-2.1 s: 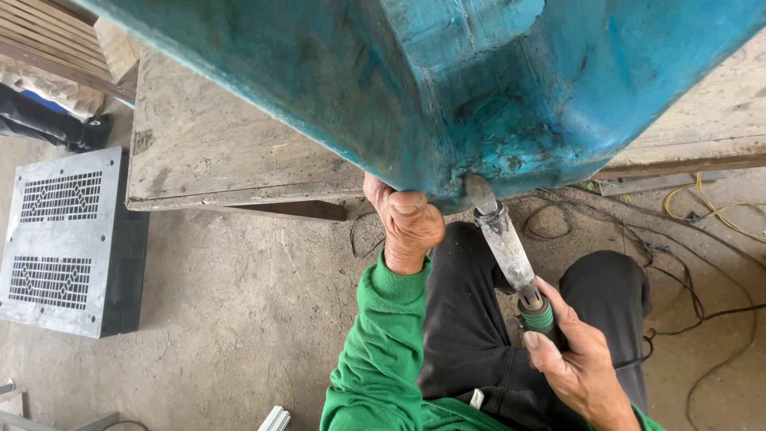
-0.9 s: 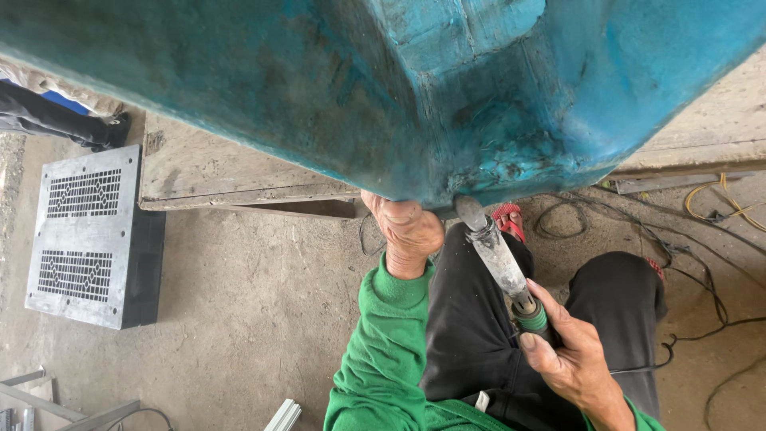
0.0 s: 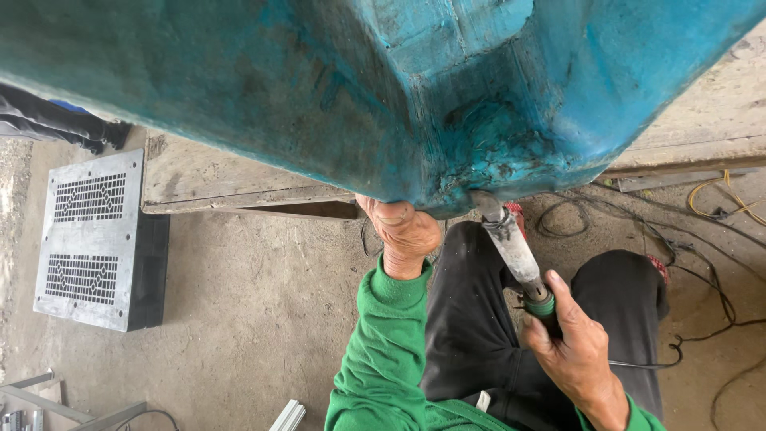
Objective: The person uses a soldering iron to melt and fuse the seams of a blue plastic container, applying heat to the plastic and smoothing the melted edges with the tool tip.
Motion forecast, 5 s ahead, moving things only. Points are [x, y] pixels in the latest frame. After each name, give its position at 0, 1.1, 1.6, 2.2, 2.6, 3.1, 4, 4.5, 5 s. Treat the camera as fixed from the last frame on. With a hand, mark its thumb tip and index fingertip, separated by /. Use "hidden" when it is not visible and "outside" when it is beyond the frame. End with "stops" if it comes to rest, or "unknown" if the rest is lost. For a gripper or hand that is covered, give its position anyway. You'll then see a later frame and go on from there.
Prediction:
soldering iron with green handle: [523, 267] [547, 277] [535, 280] [542, 279] [535, 280] [532, 272] [541, 266] [523, 271] [517, 268]
left hand: [414, 192]/[383, 199] [405, 194]/[389, 132] [390, 202]/[367, 118] [408, 192]/[376, 149] [391, 212]/[368, 127] [403, 187]/[380, 150] [407, 187]/[395, 161] [413, 198]/[401, 179] [413, 198]/[394, 190]
right hand: [527, 313]/[553, 273] [542, 353]/[579, 302] [537, 346]/[565, 295] [536, 343]/[576, 300] [543, 344]/[567, 296] [550, 329]/[562, 281] [562, 318]/[574, 271] [544, 325]/[553, 277] [538, 321]/[542, 271]

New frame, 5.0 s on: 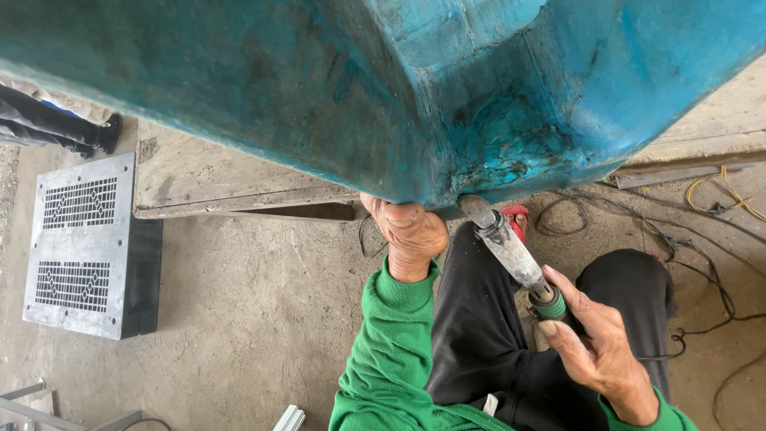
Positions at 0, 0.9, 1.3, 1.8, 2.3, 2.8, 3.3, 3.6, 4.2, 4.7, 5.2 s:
soldering iron with green handle: [524, 268] [613, 285] [602, 328] [616, 319] [672, 302] [646, 311] [609, 304] [637, 311] [603, 311] [566, 298] [572, 311]
small dirty gray rag: [350, 163] [350, 163] [350, 163] [350, 163] [350, 163] [350, 163] [295, 209] [498, 178] hidden hidden [476, 201]
left hand: [417, 198]/[401, 191] [427, 194]/[421, 187] [436, 190]/[431, 185] [424, 188]/[395, 204] [433, 192]/[419, 179] [354, 164]/[343, 120] [310, 218]/[290, 185] [483, 237]/[476, 197] [469, 236]/[474, 197] [449, 251]/[466, 226] [474, 241]/[481, 210]
right hand: [547, 322]/[550, 271] [685, 396]/[695, 321] outside/[682, 360] outside/[701, 350] outside outside/[712, 352] [609, 395]/[625, 328] [632, 402]/[643, 332] [605, 392]/[615, 331] [563, 367]/[591, 318] [564, 382]/[591, 332]

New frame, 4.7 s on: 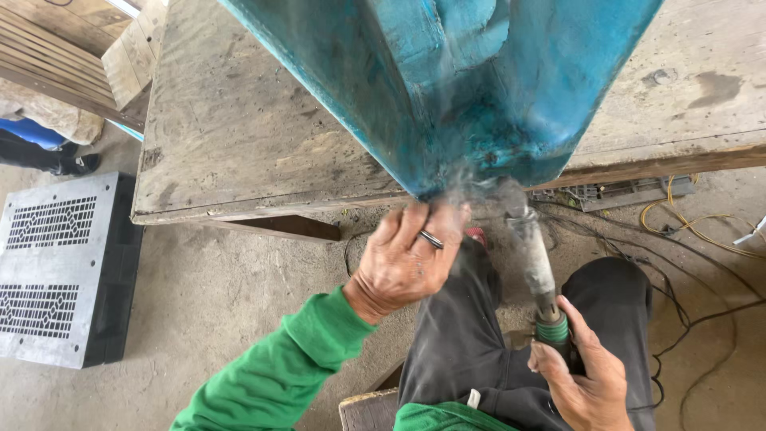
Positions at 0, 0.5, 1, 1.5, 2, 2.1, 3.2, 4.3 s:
soldering iron with green handle: [541, 285] [546, 295] [547, 301] [553, 301] [526, 277] [528, 272] [524, 263] [563, 238]
small dirty gray rag: hidden [466, 183] [474, 243] [511, 155] [477, 246] [478, 245] [493, 271] [486, 261]
left hand: [443, 227]/[459, 203] [464, 218]/[470, 189] [470, 263]/[460, 242] [501, 192]/[522, 165] [480, 253]/[480, 241] [479, 250]/[479, 242] [480, 262]/[490, 252] [469, 255]/[475, 237]
right hand: [540, 347]/[562, 301] [540, 357]/[562, 313] [548, 370]/[570, 328] [547, 363]/[568, 323] [536, 331]/[558, 292] [537, 326]/[558, 287] [526, 330]/[562, 290] [572, 279]/[595, 242]

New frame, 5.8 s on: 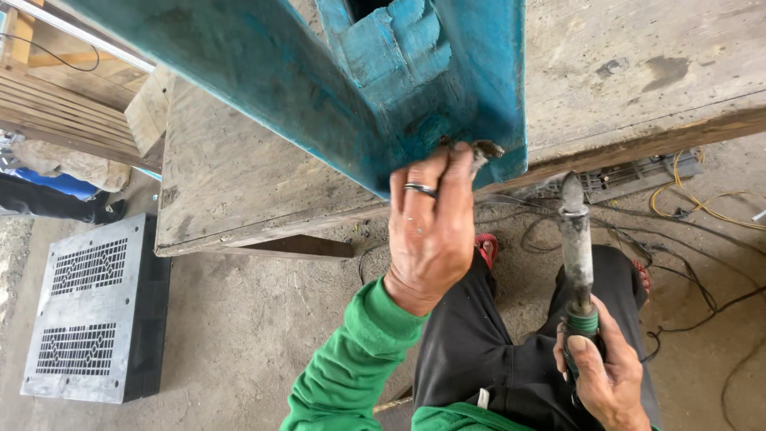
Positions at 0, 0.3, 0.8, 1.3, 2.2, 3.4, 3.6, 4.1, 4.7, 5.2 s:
soldering iron with green handle: [579, 275] [562, 274] [552, 231] [525, 231] hidden [548, 235] [572, 224] [614, 264] [585, 269] [571, 268]
small dirty gray rag: [481, 153] [469, 205] [472, 240] [432, 236] [181, 215] [284, 181] [294, 171] [362, 126] [365, 142] [365, 151]
left hand: [458, 184]/[456, 152] [476, 236]/[485, 207] [476, 251]/[469, 231] [442, 248]/[427, 233] [178, 221]/[167, 185] [307, 154]/[317, 136] [327, 140]/[313, 112] [408, 104]/[367, 74] [411, 114]/[372, 85] [408, 124]/[378, 98]
right hand: [575, 339]/[583, 295] [564, 329]/[579, 288] [573, 276]/[587, 231] [542, 280]/[557, 230] unknown

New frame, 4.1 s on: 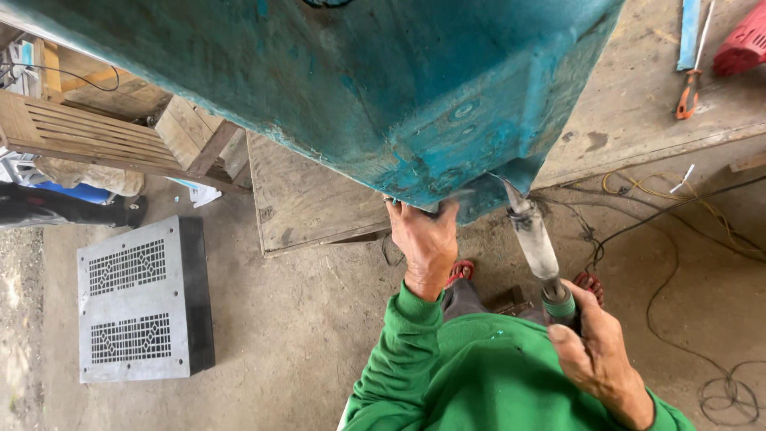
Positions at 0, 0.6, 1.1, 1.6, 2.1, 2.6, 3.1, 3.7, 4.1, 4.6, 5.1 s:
soldering iron with green handle: [545, 266] [533, 270] [528, 271] [520, 268] [540, 270] [530, 270] [522, 265] [523, 267] [527, 278] [526, 272] [514, 259]
left hand: [452, 200]/[428, 182] [453, 204]/[430, 187] [450, 207]/[433, 193] [454, 210]/[440, 194] [451, 202]/[430, 183] [451, 205]/[434, 190] [449, 207]/[435, 191] [446, 205]/[431, 188] [443, 206]/[428, 189] [444, 208]/[430, 192] [444, 206]/[434, 195]
right hand: [546, 327]/[556, 291] [549, 326]/[559, 291] [542, 325]/[557, 288] [532, 314]/[548, 271] [546, 324]/[555, 289] [538, 322]/[546, 286] [527, 317]/[540, 276] [529, 318]/[532, 284] [534, 325]/[539, 294] [522, 333]/[531, 294] [528, 309]/[506, 287]

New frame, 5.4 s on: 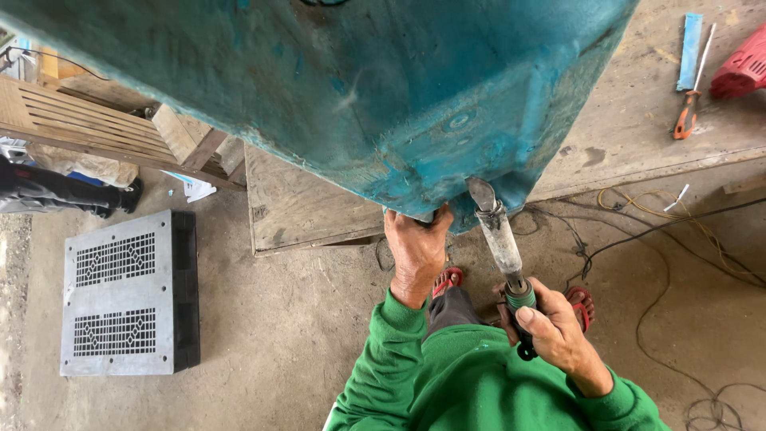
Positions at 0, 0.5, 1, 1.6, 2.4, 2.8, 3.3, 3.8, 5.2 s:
soldering iron with green handle: [509, 263] [512, 257] [512, 254] [545, 244] [550, 235] [538, 245] [537, 239] [508, 254] [519, 278]
right hand: [520, 309]/[500, 291] [520, 300]/[510, 278] [524, 298]/[516, 279] [565, 289]/[565, 267] [568, 277]/[570, 251] [557, 286]/[548, 270] [553, 280]/[551, 262] [519, 297]/[513, 283] [520, 321]/[515, 311]

